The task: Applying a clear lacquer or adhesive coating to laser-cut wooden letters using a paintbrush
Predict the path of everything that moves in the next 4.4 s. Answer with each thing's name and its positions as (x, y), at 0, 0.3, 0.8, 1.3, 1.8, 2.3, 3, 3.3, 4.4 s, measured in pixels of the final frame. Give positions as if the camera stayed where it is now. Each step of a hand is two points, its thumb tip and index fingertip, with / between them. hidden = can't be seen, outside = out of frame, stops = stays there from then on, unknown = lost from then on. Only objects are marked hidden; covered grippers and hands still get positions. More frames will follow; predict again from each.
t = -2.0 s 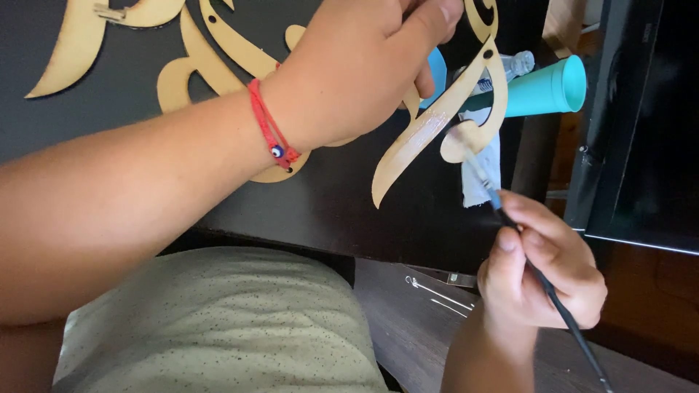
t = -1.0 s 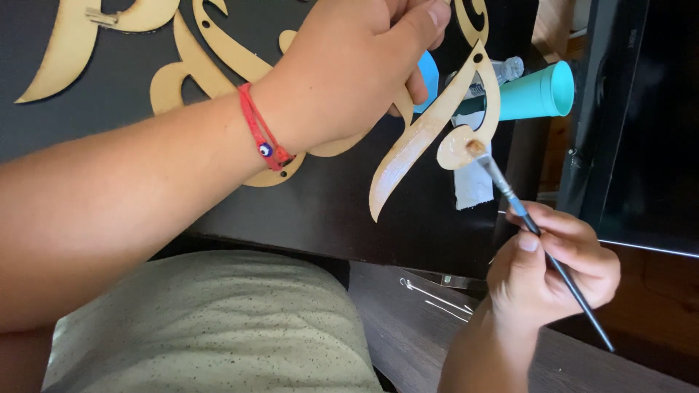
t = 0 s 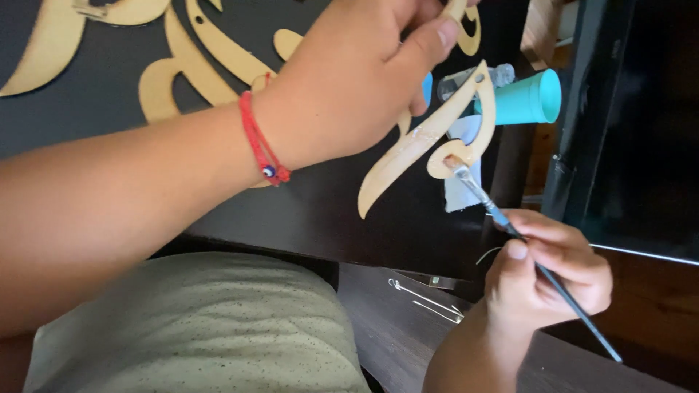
wooden script letter H: (426, 133) (423, 143) (421, 152) (419, 149) (419, 152) (418, 147) stops
black-handled paintbrush: (531, 253) (579, 231) (591, 227) (589, 236) (605, 207) (594, 236) (598, 238) (582, 248) (577, 260)
left hand: (449, 25)/(420, 64) (448, 36)/(423, 78) (447, 56)/(476, 52) (448, 57)/(470, 53) (454, 63)/(478, 54) (451, 56)/(472, 48) (449, 45)/(464, 46) (448, 40)/(472, 40) (453, 32)/(427, 64)
right hand: (512, 245)/(535, 246) (558, 226)/(582, 224) (563, 209)/(581, 211) (555, 213)/(581, 224) (576, 189)/(601, 197) (552, 192)/(569, 223) (570, 209)/(583, 225) (552, 210)/(558, 230) (544, 248)/(572, 253)

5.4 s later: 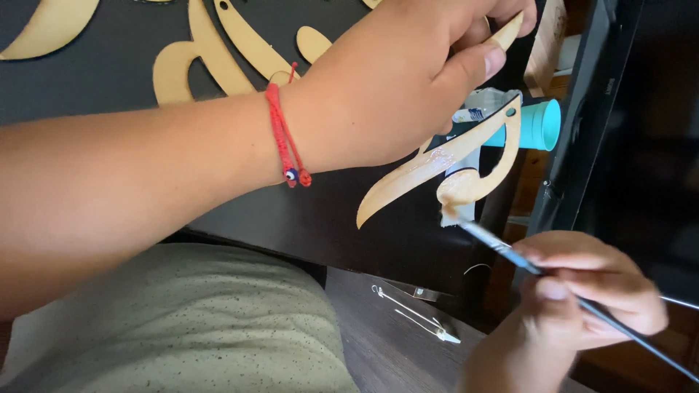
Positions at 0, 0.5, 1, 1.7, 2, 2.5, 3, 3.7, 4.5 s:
black-handled paintbrush: (562, 289) (578, 282) (556, 265) (559, 270) (618, 274) (599, 274) (647, 249) (648, 278) (630, 266)
left hand: (484, 49)/(534, 22) (483, 52)/(483, 62) (478, 49)/(501, 37) (477, 48)/(497, 43) (481, 50)/(501, 47) (482, 61)/(510, 51) (484, 58)/(511, 50) (482, 63)/(507, 55) (488, 63)/(508, 60)
right hand: (539, 277)/(560, 276) (543, 271)/(561, 269) (507, 216)/(524, 238) (516, 221)/(530, 245) (571, 230)/(588, 246) (561, 233)/(566, 245) (603, 206)/(613, 225) (602, 230)/(624, 251) (585, 212)/(596, 236)

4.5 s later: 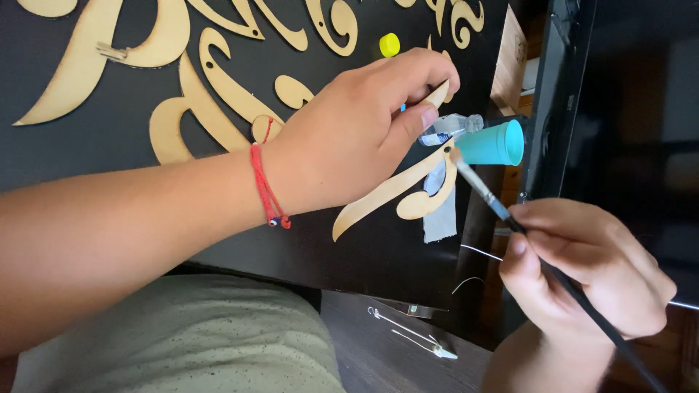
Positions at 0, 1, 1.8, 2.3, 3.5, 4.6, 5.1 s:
wooden script letter H: (398, 182) (393, 183) (388, 178) (388, 171) (387, 163) (384, 181) (381, 181)
black-handled paintbrush: (555, 271) (506, 317) (517, 295) (475, 265) (450, 293) (522, 270) (524, 264)
left hand: (422, 110)/(436, 107) (419, 92)/(442, 82) (413, 90)/(431, 81) (411, 82)/(400, 95) (408, 67)/(387, 96) (410, 97)/(420, 93) (405, 97)/(413, 97)
right hand: (514, 227)/(528, 247) (482, 289)/(489, 298) (480, 272)/(477, 266) (440, 240)/(449, 250) (421, 261)/(430, 268) (490, 231)/(517, 245) (496, 232)/(520, 240)

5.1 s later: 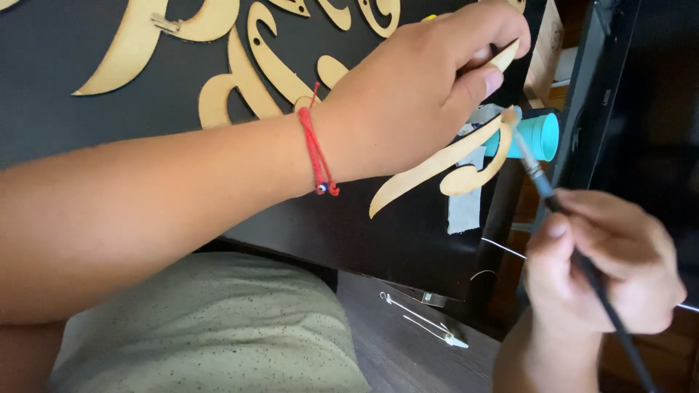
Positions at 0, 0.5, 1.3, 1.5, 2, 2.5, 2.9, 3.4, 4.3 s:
wooden script letter H: (442, 160) (454, 140) (452, 144) (445, 159) (443, 169) (444, 170) (447, 171) (467, 157) (485, 153)
black-handled paintbrush: (579, 253) (480, 279) (463, 279) (525, 264) (510, 265) (508, 270) (513, 272) (516, 272) (564, 289)
left hand: (478, 74)/(490, 73) (425, 78)/(452, 72) (403, 68)/(430, 78) (409, 66)/(437, 79) (485, 79)/(488, 82) (482, 86)/(496, 80) (487, 86)/(503, 81) (493, 72)/(513, 66) (496, 76)/(494, 66)
right hand: (554, 219)/(574, 229) (454, 254)/(464, 236) (437, 249)/(454, 274) (499, 236)/(511, 237) (477, 225)/(493, 236) (478, 240)/(495, 247) (483, 242)/(499, 251) (476, 243)/(487, 249) (503, 253)/(517, 243)

